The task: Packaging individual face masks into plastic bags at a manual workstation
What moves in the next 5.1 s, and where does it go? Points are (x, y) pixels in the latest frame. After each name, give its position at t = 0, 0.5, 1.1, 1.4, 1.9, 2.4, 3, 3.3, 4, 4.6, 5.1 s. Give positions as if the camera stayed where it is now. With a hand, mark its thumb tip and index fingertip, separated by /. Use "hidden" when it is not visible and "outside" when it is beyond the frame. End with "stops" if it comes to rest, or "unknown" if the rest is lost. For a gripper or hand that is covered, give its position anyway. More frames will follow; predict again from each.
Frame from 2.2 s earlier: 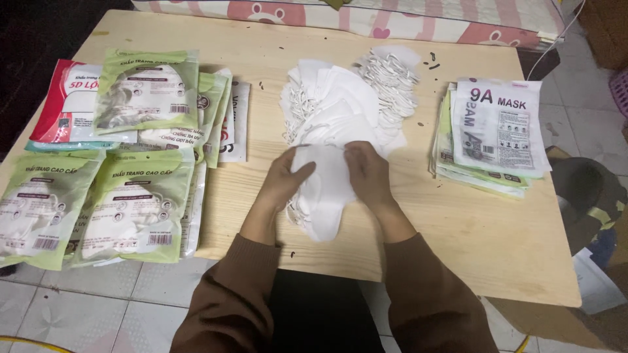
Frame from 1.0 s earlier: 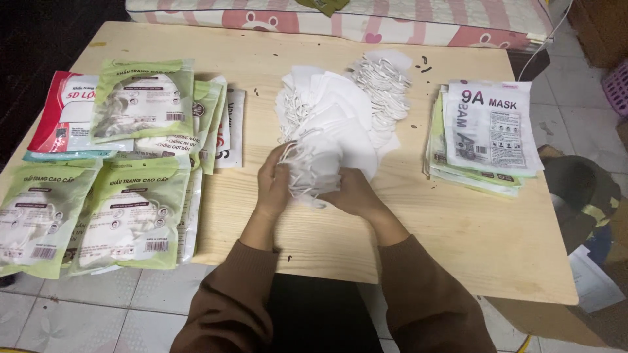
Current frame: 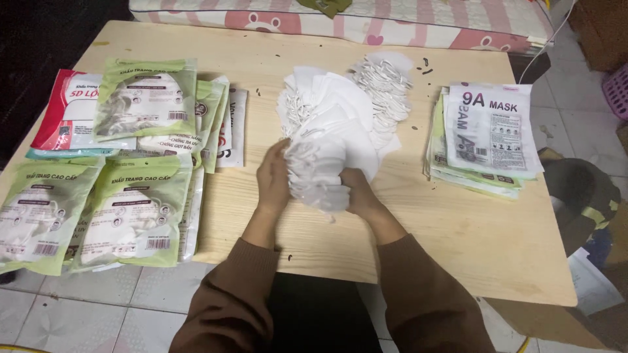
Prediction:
stack of white face masks: (316, 176) (317, 184) (318, 186) (310, 163) (298, 187) (297, 190) (298, 189) stops
left hand: (276, 154)/(286, 141) (298, 168)/(304, 159) (304, 167)/(304, 156) (272, 154)/(277, 132) (272, 148)/(289, 162) (276, 142)/(299, 151) (281, 149)/(298, 156) (281, 145)/(299, 157) (281, 143)/(300, 156) (285, 148)/(301, 159) (286, 149)/(302, 160)
right hand: (322, 192)/(325, 183) (347, 164)/(340, 145) (329, 176)/(333, 162) (322, 175)/(332, 160) (310, 205)/(308, 179) (317, 189)/(314, 163) (306, 200)/(308, 189) (313, 191)/(309, 168) (311, 193)/(308, 164) (309, 194)/(305, 173) (310, 194)/(308, 174)

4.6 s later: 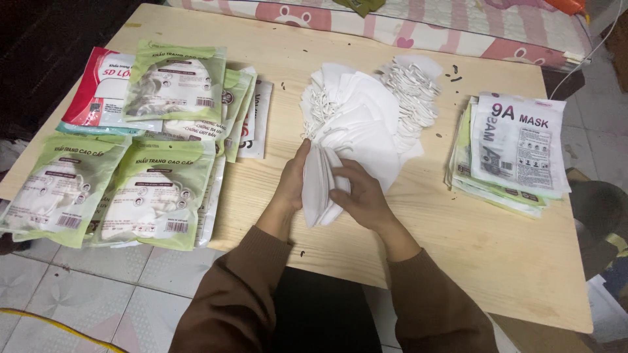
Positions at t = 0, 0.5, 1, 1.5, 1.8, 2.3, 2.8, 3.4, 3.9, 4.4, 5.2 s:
stack of white face masks: (323, 184) (323, 185) (322, 184) (323, 184) (323, 184) (323, 184) (324, 186) (324, 186) (325, 186) (325, 186) (332, 171)
left hand: (309, 144)/(323, 156) (309, 144)/(323, 157) (310, 144)/(323, 158) (311, 143)/(324, 159) (312, 142)/(325, 159) (310, 143)/(323, 159) (312, 144)/(325, 159) (312, 145)/(324, 159) (312, 142)/(326, 158) (312, 142)/(325, 158) (300, 154)/(275, 138)
right hand: (330, 192)/(329, 170) (332, 192)/(331, 172) (337, 185)/(331, 169) (333, 188)/(334, 163) (340, 186)/(329, 172) (333, 190)/(331, 171) (337, 187)/(334, 169) (339, 182)/(333, 167) (333, 191)/(333, 165) (335, 190)/(334, 162) (357, 171)/(363, 147)

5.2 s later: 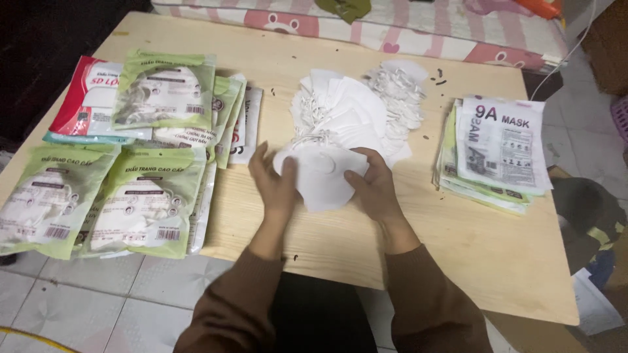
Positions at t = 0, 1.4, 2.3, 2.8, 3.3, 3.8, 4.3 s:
stack of white face masks: (322, 176) (286, 179) (287, 182) (291, 183) (235, 205) (295, 227) (377, 296)
white 9A MASK bag with purple lettering: (501, 143) (501, 143) (502, 142) (502, 142) (403, 221) (329, 219) (329, 219)
left hand: (290, 159)/(264, 144) (300, 194)/(295, 196) (303, 195)/(301, 198) (304, 198)/(303, 200) (264, 218)/(253, 207) (312, 252)/(306, 243) (356, 287)/(360, 259)
right hand: (346, 174)/(352, 151) (485, 190)/(484, 166) (484, 195)/(479, 165) (505, 174)/(503, 165) (362, 204)/(365, 166) (323, 248)/(322, 215) (396, 301)/(395, 276)

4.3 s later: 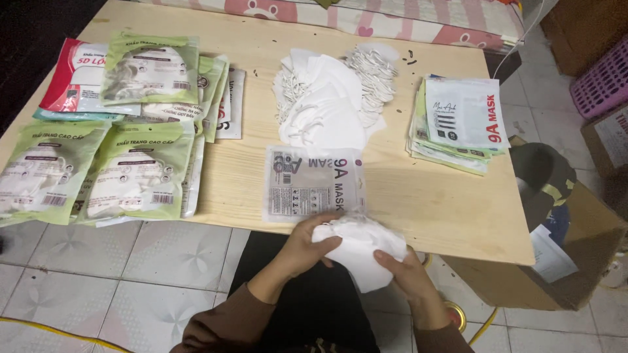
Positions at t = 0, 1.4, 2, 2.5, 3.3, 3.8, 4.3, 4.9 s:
stack of white face masks: (360, 250) (367, 217) (354, 223) (345, 219) hidden hidden hidden hidden
white 9A MASK bag with purple lettering: (315, 183) (297, 196) (304, 198) (308, 198) (319, 214) (323, 214) (322, 213) (370, 226)
left hand: (341, 240)/(343, 216) (326, 206)/(324, 195) (332, 210)/(334, 196) (337, 214)/(341, 205) (346, 240)/(344, 207) (341, 252)/(351, 222) (340, 241)/(352, 222) (335, 207)/(336, 221)
right hand: (378, 253)/(377, 235) (380, 223)/(380, 213) (357, 222)/(363, 210) (349, 221)/(352, 212) (349, 210)/(348, 199) (356, 201)/(345, 186) (364, 235)/(356, 224) (377, 258)/(381, 230)

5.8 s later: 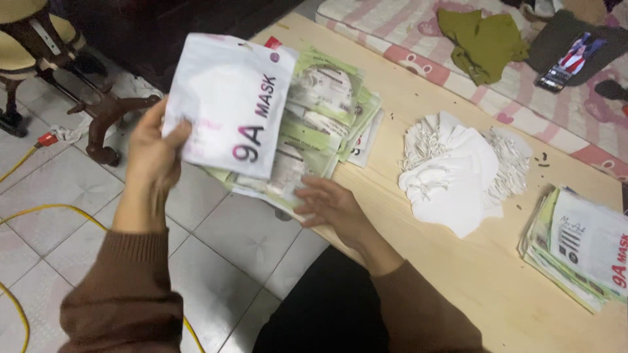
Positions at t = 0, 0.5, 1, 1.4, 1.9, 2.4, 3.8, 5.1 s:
white 9A MASK bag with purple lettering: (230, 106) (223, 75) (191, 66) (107, 49) stops
bunch of white face masks: hidden hidden hidden (350, 163) (335, 162) (320, 185) (315, 182) (320, 187)
single white face mask: hidden hidden hidden hidden hidden hidden (372, 190) (321, 186)
left hand: (191, 120)/(173, 95) (202, 85)/(194, 65) (204, 54)/(188, 32) (326, 151)/(326, 136) (306, 145)/(309, 136) (311, 160)/(317, 158) (309, 152)/(315, 150) (314, 157)/(319, 155)
right hand: (308, 200)/(303, 180) (337, 232)/(332, 217) (398, 174)/(399, 167) (359, 164)/(386, 141) (351, 155)/(359, 150) (341, 160)/(339, 155) (379, 148)/(381, 139) (355, 153)/(371, 139)

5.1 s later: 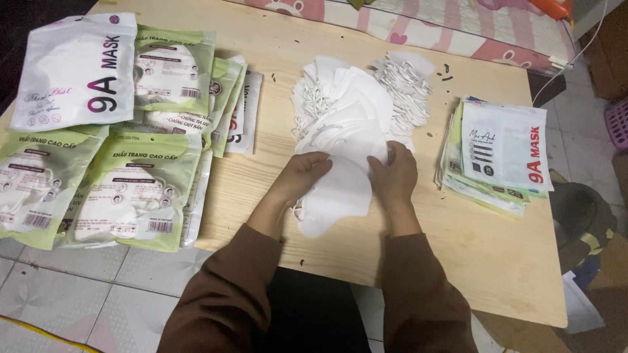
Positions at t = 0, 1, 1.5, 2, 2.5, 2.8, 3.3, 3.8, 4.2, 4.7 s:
single white face mask: hidden hidden hidden (362, 147) (408, 152) (364, 191) (339, 191) hidden hidden hidden
single white face mask: hidden hidden hidden hidden hidden hidden hidden (361, 183) (338, 194) (338, 197)
right hand: (373, 159)/(391, 144) (354, 165)/(355, 162) (370, 154)/(391, 139) (381, 148)/(387, 144) (443, 149)/(448, 143) (379, 164)/(382, 156) (365, 167)/(365, 159) (385, 158)/(387, 153) (353, 167)/(354, 160) (364, 155)/(387, 136)

